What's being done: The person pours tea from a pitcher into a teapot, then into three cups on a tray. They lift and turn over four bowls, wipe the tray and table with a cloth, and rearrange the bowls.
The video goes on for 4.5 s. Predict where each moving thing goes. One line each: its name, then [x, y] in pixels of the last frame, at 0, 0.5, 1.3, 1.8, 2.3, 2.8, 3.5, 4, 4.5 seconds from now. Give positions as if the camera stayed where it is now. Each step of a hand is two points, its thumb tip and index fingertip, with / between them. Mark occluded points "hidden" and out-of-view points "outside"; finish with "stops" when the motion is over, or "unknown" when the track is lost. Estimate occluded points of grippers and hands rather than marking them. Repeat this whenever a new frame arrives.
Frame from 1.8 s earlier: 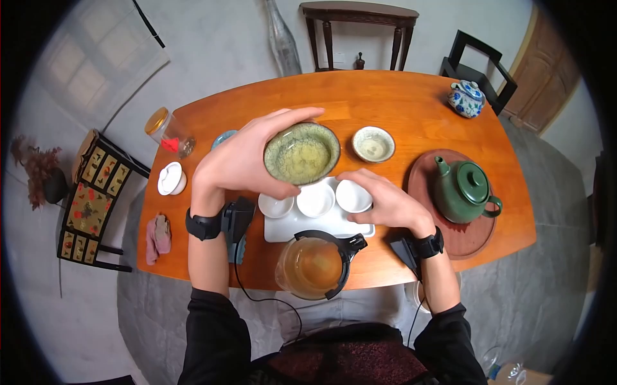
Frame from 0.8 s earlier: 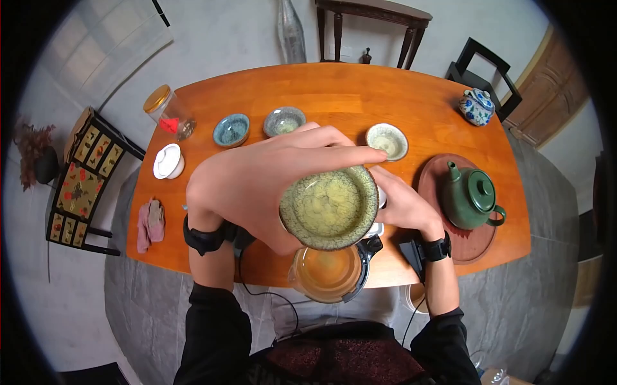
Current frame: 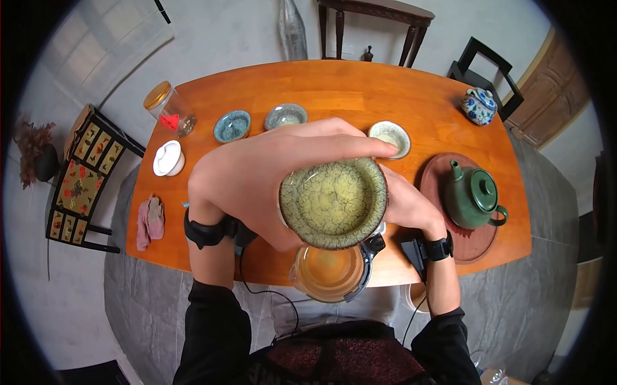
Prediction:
green crackle-glazed bowl: [334, 201] [331, 209] [330, 215] [332, 216] [333, 217] [334, 219] [331, 224] [331, 227] [332, 229]
left hand: [299, 245]/[386, 155] [297, 250]/[382, 162] [309, 249]/[389, 177] unknown

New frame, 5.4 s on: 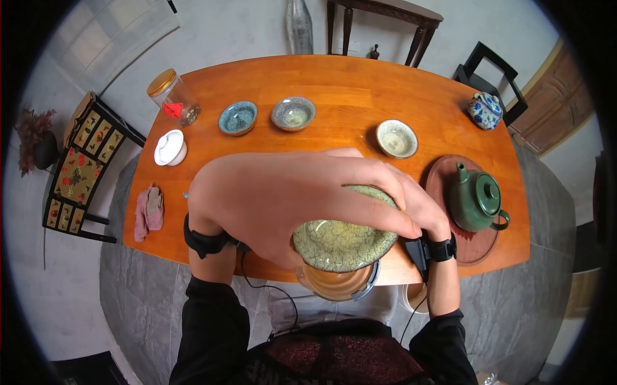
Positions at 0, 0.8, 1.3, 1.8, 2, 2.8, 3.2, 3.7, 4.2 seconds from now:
green crackle-glazed bowl: [345, 232] [347, 241] [354, 246] [363, 246] [363, 249] [349, 253] [349, 263] stops
left hand: [316, 265]/[401, 244] [323, 267]/[410, 266] [319, 268]/[392, 277] [335, 275]/[394, 271] [342, 273]/[391, 271] [354, 290]/[401, 277] [357, 296]/[403, 283] [358, 303]/[402, 286] [358, 300]/[397, 286]

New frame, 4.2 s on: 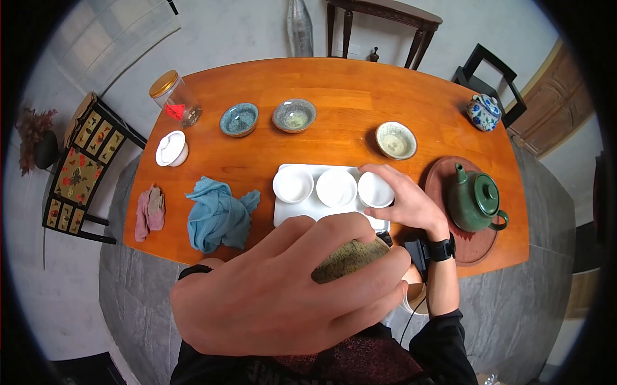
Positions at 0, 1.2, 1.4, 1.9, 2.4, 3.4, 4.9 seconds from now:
green crackle-glazed bowl: [349, 262] [349, 116] [346, 114] [348, 116] [349, 119] [352, 112] [352, 112]
cream glazed bowl with brown rim: [395, 141] [395, 141] [395, 141] [395, 141] [395, 141] [395, 141] [359, 132]
left hand: [359, 297]/[398, 282] [338, 147]/[378, 90] [340, 141]/[364, 94] [346, 138]/[359, 96] [347, 142]/[358, 98] [371, 149]/[395, 114] [345, 159]/[368, 100]

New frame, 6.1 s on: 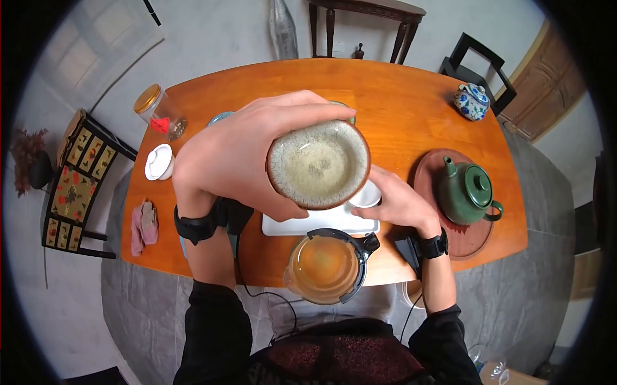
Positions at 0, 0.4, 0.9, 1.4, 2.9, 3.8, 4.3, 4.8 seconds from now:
cream glazed bowl with brown rim: [318, 164] [328, 197] [326, 210] [327, 212] [330, 226] [335, 238] [348, 239] [334, 237]
left hand: [294, 200]/[349, 112] [301, 233]/[373, 145] [304, 237]/[379, 172] [310, 240]/[386, 179] [294, 245]/[392, 214] [303, 256]/[374, 222] [312, 251]/[373, 232] [326, 266]/[363, 243]

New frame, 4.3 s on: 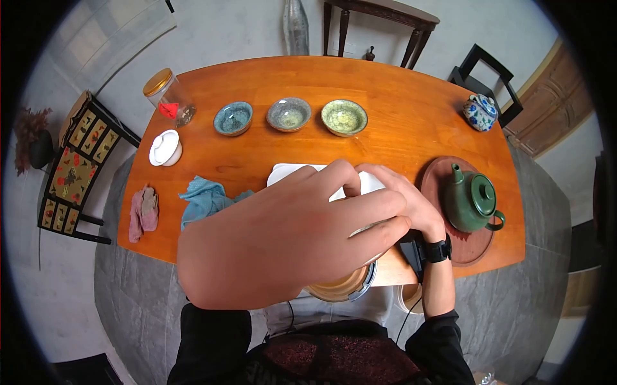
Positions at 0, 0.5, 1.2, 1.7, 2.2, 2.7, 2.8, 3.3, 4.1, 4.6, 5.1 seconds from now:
cream glazed bowl with brown rim: [364, 236] [350, 233] [341, 263] [341, 270] [345, 266] [357, 229] [362, 197] [414, 123] [403, 129] stops
left hand: [326, 247]/[389, 230] [339, 262]/[378, 241] [358, 283]/[388, 270] [352, 289]/[403, 282] [356, 284]/[408, 275] [316, 271]/[387, 190] [321, 251]/[384, 152] [397, 139]/[418, 98] [395, 148]/[400, 114] [409, 120]/[408, 95] [251, 85]/[246, 121]
right hand: [365, 214]/[360, 171] [365, 213]/[358, 170] [365, 212]/[358, 170] [364, 211]/[357, 171] [365, 212]/[358, 171] [364, 210]/[358, 172] [364, 211]/[359, 172] [365, 212]/[358, 172] [363, 214]/[357, 172] [362, 217]/[360, 171] [381, 190]/[384, 177]

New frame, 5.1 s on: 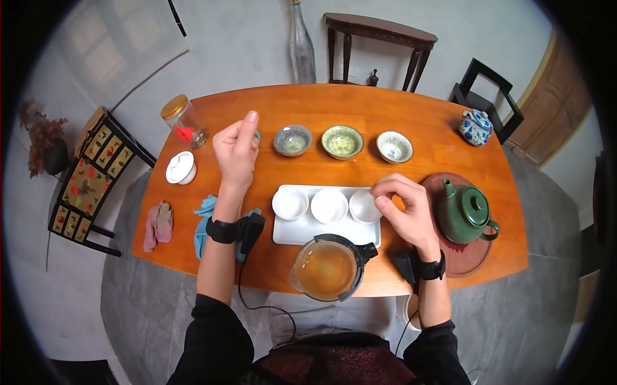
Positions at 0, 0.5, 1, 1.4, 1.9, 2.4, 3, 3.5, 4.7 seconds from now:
glass pitcher with black handle: [327, 268] [328, 268] [341, 281] [443, 226] [498, 153] [503, 170] [502, 173] [501, 173] [493, 170]
left hand: [257, 116]/[254, 147] [255, 138]/[251, 165] [255, 137]/[250, 164] unknown
right hand: [371, 206]/[375, 194] [352, 240]/[366, 253] [381, 240]/[375, 273] [485, 204]/[479, 189] [533, 154]/[525, 165] [529, 163]/[521, 179] [526, 173]/[517, 185] [526, 179]/[520, 185] [363, 233]/[355, 187]

